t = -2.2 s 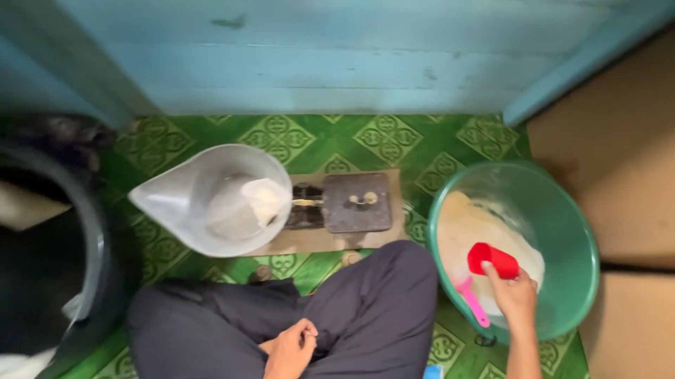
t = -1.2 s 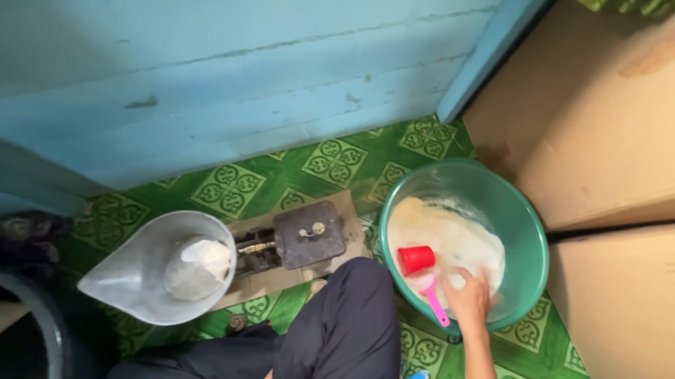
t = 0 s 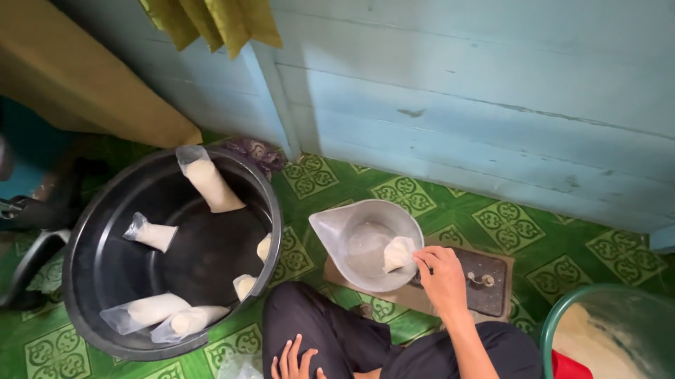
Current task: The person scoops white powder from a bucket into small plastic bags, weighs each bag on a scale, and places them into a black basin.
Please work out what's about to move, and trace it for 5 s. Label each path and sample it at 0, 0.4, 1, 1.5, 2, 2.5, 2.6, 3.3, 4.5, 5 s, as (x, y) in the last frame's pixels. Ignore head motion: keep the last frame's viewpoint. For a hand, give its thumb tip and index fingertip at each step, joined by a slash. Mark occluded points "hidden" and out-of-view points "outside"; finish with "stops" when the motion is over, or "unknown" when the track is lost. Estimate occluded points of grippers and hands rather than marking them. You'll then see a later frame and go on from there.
small clear bag of white powder: (400, 254) (392, 252) (403, 312) (418, 350) (412, 354) (409, 339) (410, 335) (412, 319) (406, 320) (414, 264)
left hand: (320, 358)/(318, 353) (324, 354)/(317, 338) (426, 349)/(388, 286) outside/(418, 324) outside/(408, 358) outside/(401, 335) outside/(398, 339) (405, 356)/(398, 308) (417, 362)/(381, 305) (405, 264)/(392, 262)
right hand: (417, 259)/(415, 254) (404, 251)/(404, 248) (420, 322)/(419, 323) (446, 375)/(423, 347) outside/(428, 361) (440, 364)/(446, 360) (445, 353)/(446, 355) (428, 375)/(424, 329) (428, 315)/(450, 331) (423, 263)/(442, 272)

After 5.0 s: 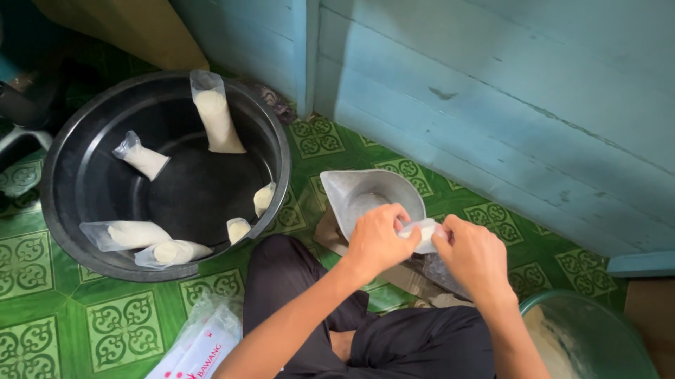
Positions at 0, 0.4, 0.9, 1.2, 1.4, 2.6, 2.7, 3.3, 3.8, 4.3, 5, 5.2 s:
red plastic cup: (524, 359) (524, 359) (524, 359) (524, 359) (524, 359) (524, 359) (524, 359) (524, 359) (524, 359) (533, 356) (564, 348) (554, 346)
small clear bag of white powder: (421, 235) (408, 227) (409, 236) (408, 231) (406, 226) (401, 232) (402, 232) (403, 225) stops
left hand: (420, 229)/(406, 227) (392, 220)/(393, 223) (396, 227)/(395, 232) (409, 228)/(401, 211) (412, 229)/(401, 202) (372, 276)/(367, 256) (361, 302)/(357, 281) (385, 345)/(379, 329) outside/(406, 362) (381, 377)/(391, 362) stops
right hand: (436, 232)/(452, 244) (424, 222)/(431, 235) (423, 231)/(427, 244) (418, 230)/(430, 231) (412, 227)/(421, 219) (425, 225)/(440, 222) (423, 226)/(438, 219) (446, 240)/(450, 237) (531, 334)/(536, 328) (528, 356)/(548, 371) (544, 348)/(583, 357) (536, 337)/(568, 353)

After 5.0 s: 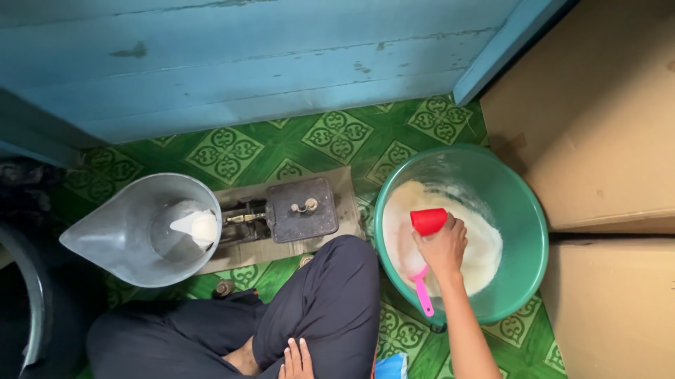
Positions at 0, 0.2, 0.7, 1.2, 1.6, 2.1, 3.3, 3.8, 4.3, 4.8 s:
red plastic cup: (428, 221) (419, 225) (424, 230) (444, 243) (446, 247) (408, 229) (163, 229) (158, 228) (152, 228) (152, 229)
small clear bag of white powder: (197, 226) (197, 226) (197, 226) (197, 226) (197, 226) (197, 226) (198, 233) (190, 237) (159, 253) (160, 255)
left hand: (301, 356)/(301, 338) (301, 356)/(303, 338) (303, 355)/(304, 338) (302, 357)/(304, 338) (300, 358)/(303, 338) (297, 357)/(305, 339) (183, 269)/(176, 247) (176, 270)/(173, 255) (128, 289)/(121, 268) (132, 304)/(109, 255)
right hand: (413, 233)/(446, 217) (401, 230)/(434, 222) (418, 230)/(432, 233) (448, 247)/(458, 243) (451, 249)/(460, 246) (420, 233)/(423, 221) (146, 260)/(185, 202) (157, 266)/(173, 205) (155, 263)/(161, 203) (158, 264)/(162, 206)

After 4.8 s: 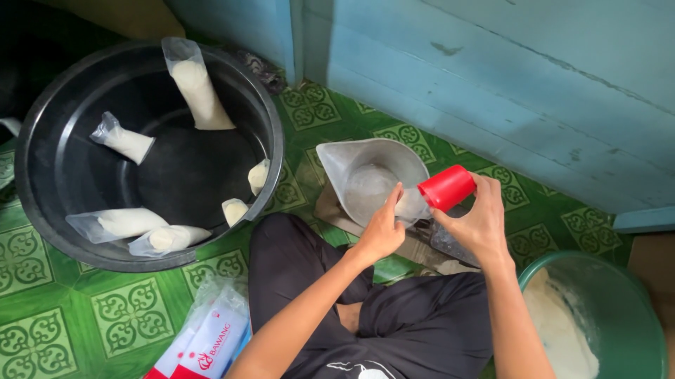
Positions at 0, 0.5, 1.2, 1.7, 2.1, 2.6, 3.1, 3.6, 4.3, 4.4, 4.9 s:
left hand: (399, 229)/(401, 185) (401, 226)/(411, 192) (409, 211)/(416, 203) (396, 228)/(409, 219) (385, 313)/(389, 299) (379, 339)/(374, 307) stops
right hand: (434, 214)/(469, 177) (433, 214)/(468, 176) (434, 213)/(469, 175) (432, 214)/(469, 177) (432, 212)/(463, 176) (430, 210)/(461, 174) (422, 209)/(458, 185) (428, 204)/(468, 183) (423, 209)/(454, 178) stops

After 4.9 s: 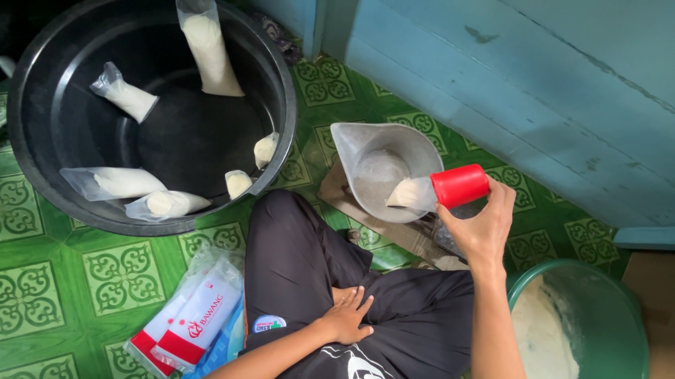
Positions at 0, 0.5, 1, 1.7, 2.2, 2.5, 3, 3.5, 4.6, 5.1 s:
red plastic cup: (460, 185) (461, 184) (461, 185) (459, 184) (459, 185) (468, 189) (524, 233) (587, 326) (572, 336) (595, 342)
left hand: (373, 329)/(372, 296) (373, 329)/(372, 296) (373, 328)/(372, 295) (373, 329)/(372, 296) (374, 328)/(373, 295) (375, 329)/(374, 296) (379, 330)/(379, 293) (375, 330)/(372, 294) (366, 327)/(361, 286) (359, 322)/(357, 284)
right hand: (443, 207)/(482, 178) (444, 206)/(482, 177) (444, 205)/(484, 176) (442, 206)/(483, 176) (441, 205)/(485, 176) (454, 201)/(492, 186) (534, 244)/(537, 232) (577, 328)/(605, 337) (576, 343)/(576, 343) (604, 351)/(600, 348)

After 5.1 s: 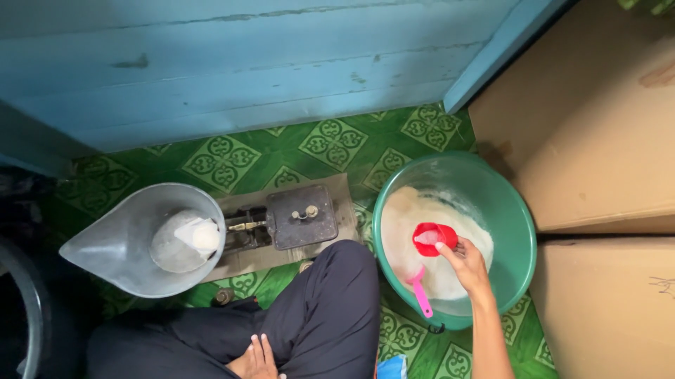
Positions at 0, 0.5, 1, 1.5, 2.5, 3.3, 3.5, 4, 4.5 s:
red plastic cup: (435, 239) (370, 225) (204, 230) (162, 233) (154, 234) (151, 237) (151, 238) (146, 242) (151, 238)
left hand: (292, 362)/(264, 334) (298, 362)/(269, 331) outside/(261, 341) outside/(249, 351) outside/(239, 353) outside/(238, 353) stops
right hand: (439, 245)/(445, 237) (377, 233)/(384, 215) (195, 245)/(230, 203) (151, 266)/(184, 209) (149, 267)/(173, 213) (146, 270)/(169, 215) (146, 271)/(170, 216) (146, 275)/(162, 221) (138, 267)/(176, 217)

